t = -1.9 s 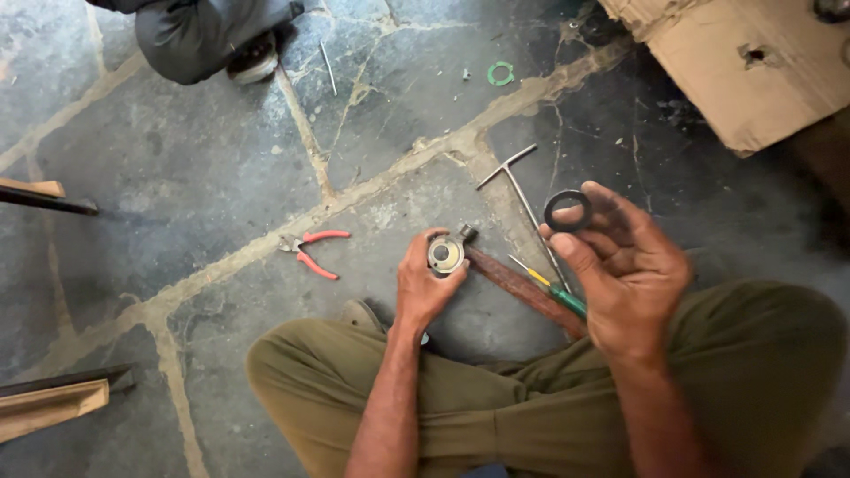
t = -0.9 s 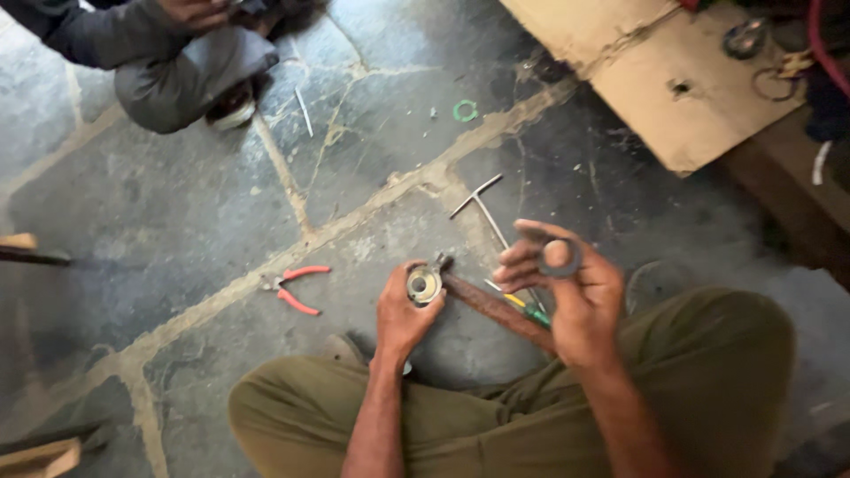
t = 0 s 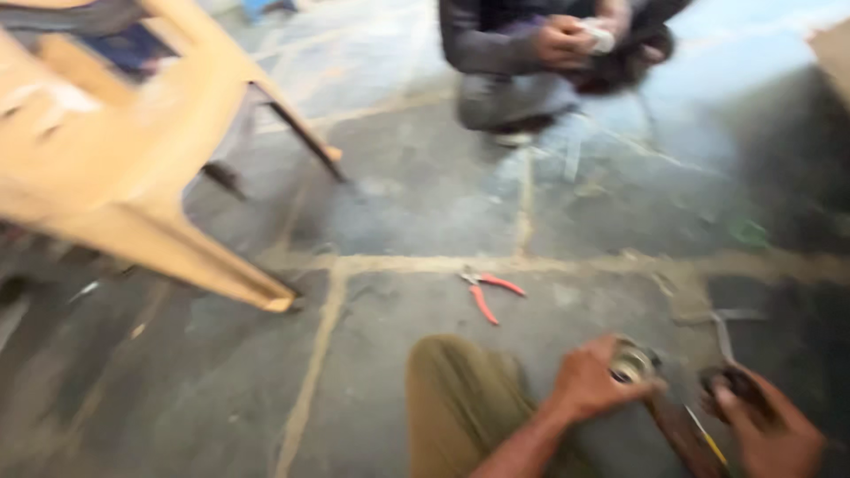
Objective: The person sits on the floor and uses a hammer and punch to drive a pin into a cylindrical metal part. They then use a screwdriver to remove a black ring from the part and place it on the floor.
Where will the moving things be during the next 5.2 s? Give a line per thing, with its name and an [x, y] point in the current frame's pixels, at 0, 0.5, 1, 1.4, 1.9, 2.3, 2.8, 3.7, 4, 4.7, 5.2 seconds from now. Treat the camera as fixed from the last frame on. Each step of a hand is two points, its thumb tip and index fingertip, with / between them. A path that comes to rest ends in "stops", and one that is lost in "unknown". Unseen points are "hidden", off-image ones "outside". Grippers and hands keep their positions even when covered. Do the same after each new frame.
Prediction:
cylindrical metal housing: [632, 364] [627, 365] [630, 357] [626, 352] [620, 354] [621, 355] [618, 348] [601, 343] [568, 303] [600, 330] [637, 366]
black ring: [719, 382] [707, 380] [703, 380] [701, 377] [690, 382] [679, 388] [670, 390] hidden hidden hidden hidden
left hand: [661, 389]/[630, 347] [648, 355]/[612, 343] [639, 345]/[623, 365] [637, 344]/[625, 347] [633, 334]/[629, 344] [633, 334]/[627, 348] [633, 334]/[603, 330] [637, 343]/[610, 324] [596, 304]/[556, 291] [629, 346]/[597, 308] [638, 382]/[635, 345]
right hand: [721, 389]/[729, 371] [697, 386]/[716, 364] [679, 372]/[695, 350] [686, 388]/[701, 360] [693, 398]/[699, 371] [687, 388]/[691, 384] [676, 387]/[677, 388] outside [582, 355]/[584, 347] [562, 365]/[569, 358] [654, 361]/[660, 358]

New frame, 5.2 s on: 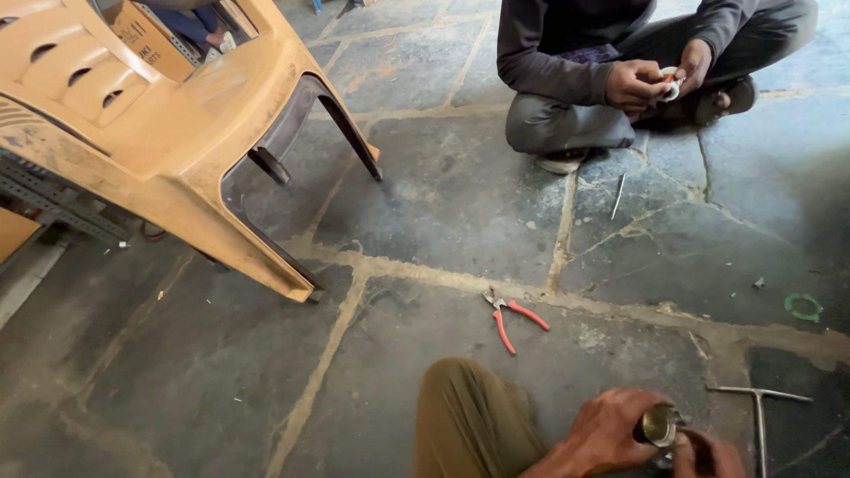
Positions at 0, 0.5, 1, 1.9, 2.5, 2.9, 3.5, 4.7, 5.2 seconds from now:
cylindrical metal housing: [657, 425] [622, 389] [630, 395] [643, 412] [656, 434] [656, 435] [655, 430] [655, 422] [617, 378]
round metal end cap with holes: hidden hidden hidden [680, 432] [678, 434] [675, 431] [666, 424] [661, 415] [621, 374]
left hand: [657, 442]/[658, 403] [640, 401]/[618, 356] [646, 412]/[624, 371] [655, 427]/[643, 385] [661, 445]/[667, 418] [660, 445]/[664, 415] [659, 445]/[663, 413] [671, 437]/[657, 402] [648, 395]/[609, 349]
right hand: [675, 421]/[682, 419] [637, 415]/[652, 412] [620, 417]/[641, 414] [666, 414]/[696, 421] [652, 430]/[689, 422] [654, 422]/[685, 415] [646, 425]/[668, 420] [687, 422]/[688, 416] outside

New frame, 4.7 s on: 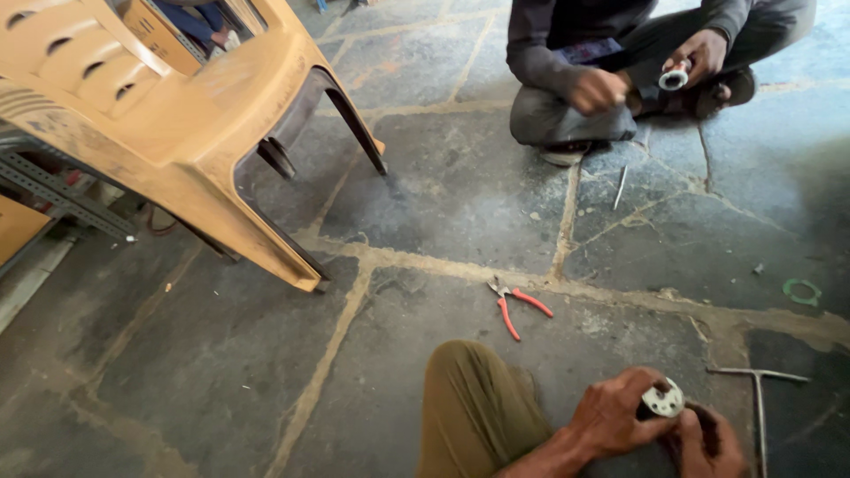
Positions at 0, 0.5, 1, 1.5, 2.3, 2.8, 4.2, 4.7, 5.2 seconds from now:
cylindrical metal housing: [657, 404] [620, 360] [661, 403] [672, 421] [678, 434] [673, 438] [677, 437] [676, 438] [684, 448]
round metal end cap with holes: [663, 397] [623, 357] [666, 404] [678, 421] [685, 438] [678, 441] [685, 439] [683, 441] [692, 450]
left hand: [672, 418]/[659, 384] [651, 376]/[612, 332] [669, 417]/[657, 386] [668, 439]/[670, 398] [677, 446]/[685, 413] [682, 456]/[682, 416] [683, 461]/[678, 419] [685, 464]/[679, 424] [686, 475]/[689, 432]
right hand: [689, 406]/[689, 401] outside [694, 437]/[727, 414] [672, 439]/[695, 412] [702, 448]/[715, 438] [700, 441]/[704, 433] [707, 431]/[723, 431] [697, 414]/[672, 400] [689, 425]/[683, 405]

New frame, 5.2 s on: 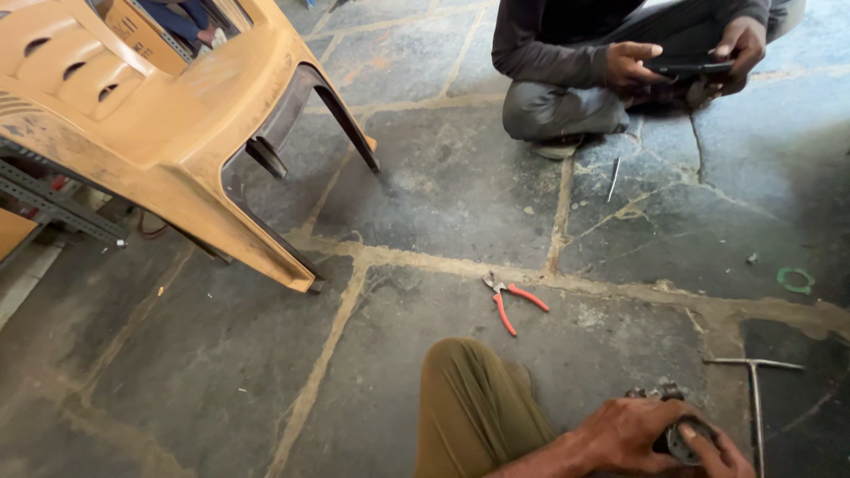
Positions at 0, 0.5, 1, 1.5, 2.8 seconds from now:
cylindrical metal housing: [681, 438] [675, 427] [625, 369] [612, 352] [594, 350]
round metal end cap with holes: [689, 441] [682, 428] [618, 352] [614, 347] [596, 346]
steel T-handle wrench: [757, 408] [757, 408] [757, 408] [757, 408] [831, 399]
left hand: [684, 466]/[686, 423] [687, 454]/[681, 407] [642, 360]/[623, 339] [650, 367]/[623, 332] [626, 359]/[597, 330]
right hand: [686, 416]/[680, 395] [693, 416]/[688, 414] outside [741, 476]/[768, 464] outside

